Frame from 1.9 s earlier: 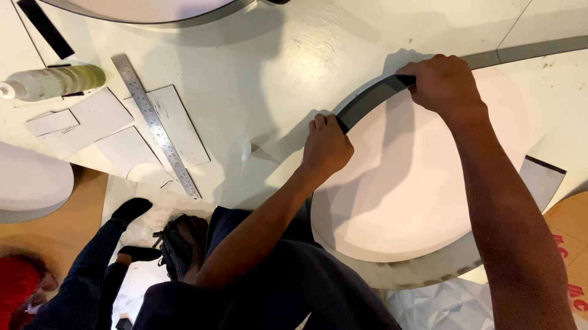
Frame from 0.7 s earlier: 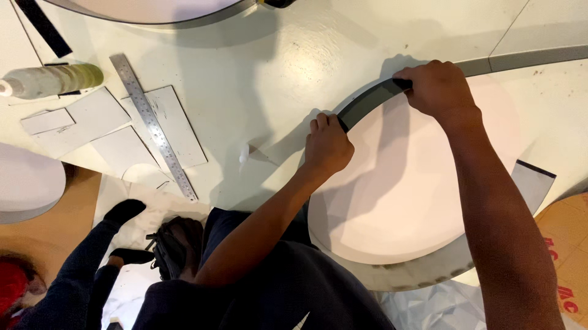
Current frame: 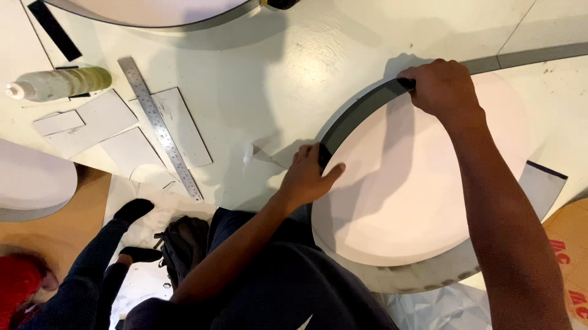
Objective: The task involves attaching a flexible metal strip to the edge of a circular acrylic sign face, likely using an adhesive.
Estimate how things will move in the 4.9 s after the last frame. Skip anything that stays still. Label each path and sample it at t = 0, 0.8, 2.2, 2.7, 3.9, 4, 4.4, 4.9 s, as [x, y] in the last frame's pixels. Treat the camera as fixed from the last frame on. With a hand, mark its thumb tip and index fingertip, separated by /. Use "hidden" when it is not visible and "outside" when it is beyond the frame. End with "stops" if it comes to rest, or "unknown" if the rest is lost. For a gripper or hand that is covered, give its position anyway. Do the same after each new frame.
small white glue bottle: [248, 154] [248, 154] [377, 183] [387, 171] [385, 161] [385, 161] [384, 160] [382, 191]
long flexible grey metal strip: [342, 127] [338, 130] [340, 124] stops
left hand: [335, 165]/[320, 150] [250, 165]/[226, 148] [383, 192]/[365, 201] [389, 172]/[385, 180] [384, 162]/[379, 167] [384, 161]/[380, 166] [384, 158]/[378, 164] [383, 192]/[370, 201]
right hand: [418, 88]/[400, 80] [420, 90]/[405, 84] [421, 88]/[412, 93] [419, 86]/[404, 85] [417, 86]/[404, 84] [416, 87]/[404, 85] [416, 87]/[404, 83] [419, 87]/[408, 88]

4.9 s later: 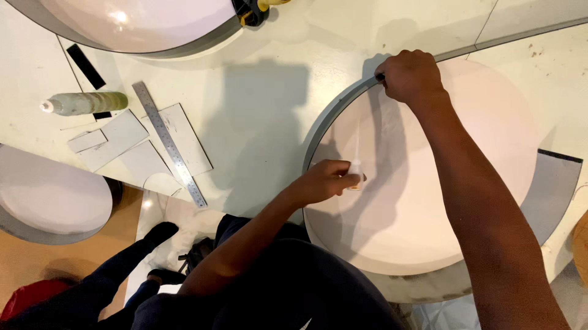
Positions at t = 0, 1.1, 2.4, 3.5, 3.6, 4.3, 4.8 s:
small white glue bottle: [355, 175] [261, 122] stops
long flexible grey metal strip: [326, 121] [326, 131] [332, 120] [348, 104] stops
left hand: [357, 176]/[346, 187] [260, 126]/[258, 112] [313, 122]/[317, 109] [339, 122]/[333, 108] stops
right hand: [396, 82]/[386, 85] [390, 87]/[382, 77] [392, 84]/[381, 76] [389, 85]/[379, 75] [389, 85]/[378, 75] [389, 83]/[382, 80] [390, 85]/[383, 81]

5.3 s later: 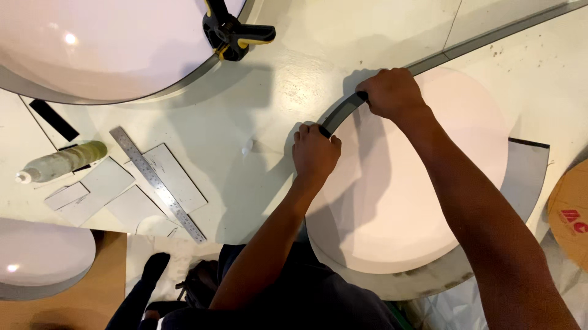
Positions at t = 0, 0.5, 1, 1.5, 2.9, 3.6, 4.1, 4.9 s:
left hand: [333, 139]/[318, 130] [336, 140]/[323, 121] [335, 138]/[321, 126] [334, 136]/[321, 125] [334, 140]/[323, 119] [345, 146]/[338, 106] [349, 142]/[335, 106] [334, 136]/[322, 116]

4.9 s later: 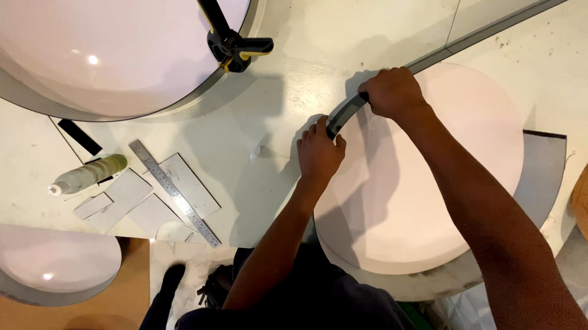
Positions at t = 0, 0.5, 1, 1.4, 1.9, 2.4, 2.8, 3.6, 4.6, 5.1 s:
round white acrylic sign face: [418, 169] [418, 169] [418, 169] [418, 169] [418, 169] [418, 169] [418, 169] [408, 182] [411, 166] [417, 175]
long flexible grey metal strip: [339, 119] [340, 120] [338, 119] [338, 124] [354, 113] [357, 108] [358, 108] [348, 106] [311, 147] [317, 154]
left hand: [338, 138]/[326, 119] [339, 138]/[328, 125] [342, 138]/[327, 127] [339, 144]/[326, 133] [352, 132]/[343, 114] [354, 129]/[357, 109] [353, 129]/[358, 107] [336, 136]/[358, 104] [308, 184]/[314, 145] [312, 182]/[315, 147]
right hand: [375, 101]/[369, 96] [375, 100]/[367, 95] [374, 98]/[366, 93] [373, 104]/[364, 96] [372, 106]/[371, 108] [369, 105]/[363, 92] [368, 117]/[363, 95] [465, 282]/[477, 277] [506, 249]/[521, 238] [393, 176]/[428, 171]

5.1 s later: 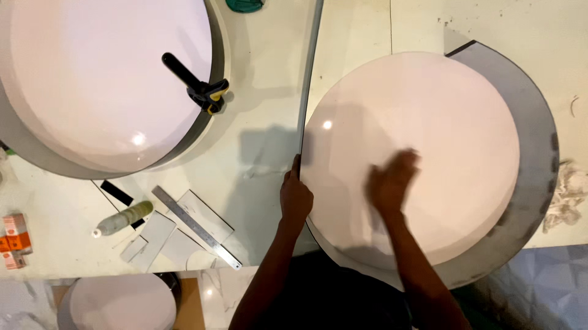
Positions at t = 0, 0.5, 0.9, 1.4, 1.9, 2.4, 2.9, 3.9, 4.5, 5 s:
long flexible grey metal strip: [300, 160] [300, 154] [302, 155] [298, 156] [297, 157] [294, 174] [298, 183] [297, 175] stops
left hand: [301, 186]/[296, 155] [301, 185]/[298, 153] [302, 182]/[298, 153] [299, 189]/[293, 156] [297, 192]/[289, 156] [301, 191]/[280, 173] [301, 209]/[299, 198] [305, 201]/[297, 186] stops
right hand: [380, 164]/[411, 151] [322, 90]/[327, 71] [372, 87]/[397, 76] [322, 98]/[308, 84] [299, 108]/[297, 106] [315, 102]/[308, 105] [318, 108]/[315, 106] [307, 106]/[298, 108] stops

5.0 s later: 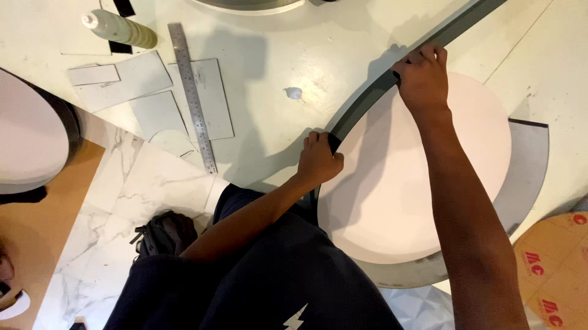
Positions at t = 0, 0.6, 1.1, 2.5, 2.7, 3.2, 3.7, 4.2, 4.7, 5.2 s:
long flexible grey metal strip: [340, 131] [366, 104] [365, 107] [355, 124] [354, 125] [352, 128] [348, 130] [342, 136] [343, 133] [363, 115]
left hand: [335, 155]/[330, 140] [358, 129]/[352, 118] [351, 134]/[348, 118] [337, 154]/[339, 134] [338, 156]/[337, 128] [338, 156]/[337, 139] [333, 160]/[333, 145] [330, 168]/[323, 158] [333, 163]/[330, 151] [348, 149]/[350, 118]
right hand: [406, 76]/[396, 70] [408, 82]/[406, 78] [414, 80]/[406, 73] [424, 100]/[417, 98] [427, 96]/[419, 101] [425, 94]/[413, 97] [424, 93]/[414, 99] [426, 94]/[416, 99] [429, 94]/[418, 99] [416, 77]/[411, 74]

